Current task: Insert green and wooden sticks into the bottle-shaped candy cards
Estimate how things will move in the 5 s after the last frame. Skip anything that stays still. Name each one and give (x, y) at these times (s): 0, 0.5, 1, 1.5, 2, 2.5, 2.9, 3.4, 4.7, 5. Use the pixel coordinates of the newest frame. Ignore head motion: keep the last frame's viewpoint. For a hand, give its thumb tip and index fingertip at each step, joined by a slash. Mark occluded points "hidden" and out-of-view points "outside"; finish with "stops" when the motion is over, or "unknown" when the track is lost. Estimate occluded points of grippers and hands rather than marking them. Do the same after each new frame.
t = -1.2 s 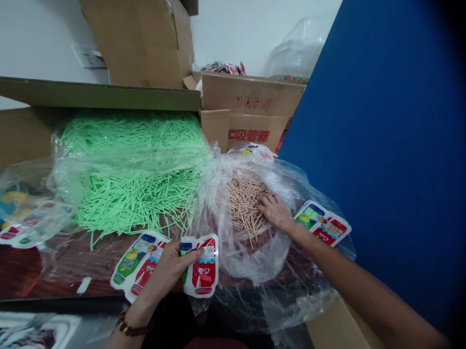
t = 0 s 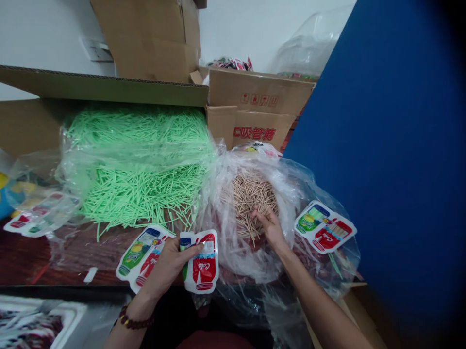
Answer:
bottle-shaped candy card: (198, 262) (212, 259) (212, 261) (224, 271) (222, 272) (221, 262) (219, 254) (221, 249) (223, 243) (254, 231)
small bunch of wooden sticks: (261, 214) (268, 208) (261, 220) (260, 219) (245, 225) (239, 228) (229, 241) (230, 237) (232, 234) hidden
left hand: (204, 247)/(202, 252) (217, 246)/(216, 248) (217, 246)/(216, 249) (229, 255)/(227, 255) (230, 256)/(230, 244) (228, 249)/(227, 245) (225, 239)/(224, 240) (225, 236)/(223, 236) (229, 239)/(227, 239) (234, 237)/(233, 235)
right hand: (255, 215)/(254, 215) (268, 205)/(267, 203) (258, 219)/(257, 220) (259, 217)/(259, 214) (241, 224)/(239, 220) (236, 231)/(232, 223) (234, 235)/(223, 221) (232, 241)/(230, 225) (231, 243)/(231, 234) (269, 229)/(265, 227)

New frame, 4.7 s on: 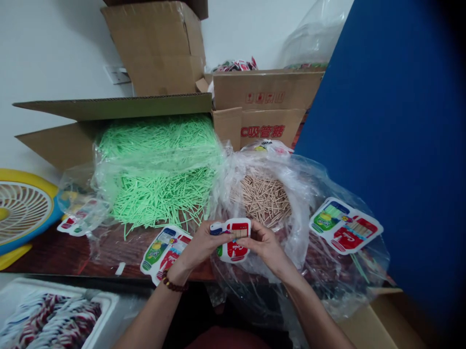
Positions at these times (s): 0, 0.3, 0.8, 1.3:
bottle-shaped candy card: (232, 240) (262, 229) (341, 226) (326, 221)
left hand: (237, 236)/(236, 236) (243, 235)/(242, 233) (230, 235)/(233, 236) (163, 237)/(160, 233)
right hand: (239, 240)/(239, 232) (278, 227)/(274, 224) (350, 222)/(351, 223) (313, 217)/(317, 210)

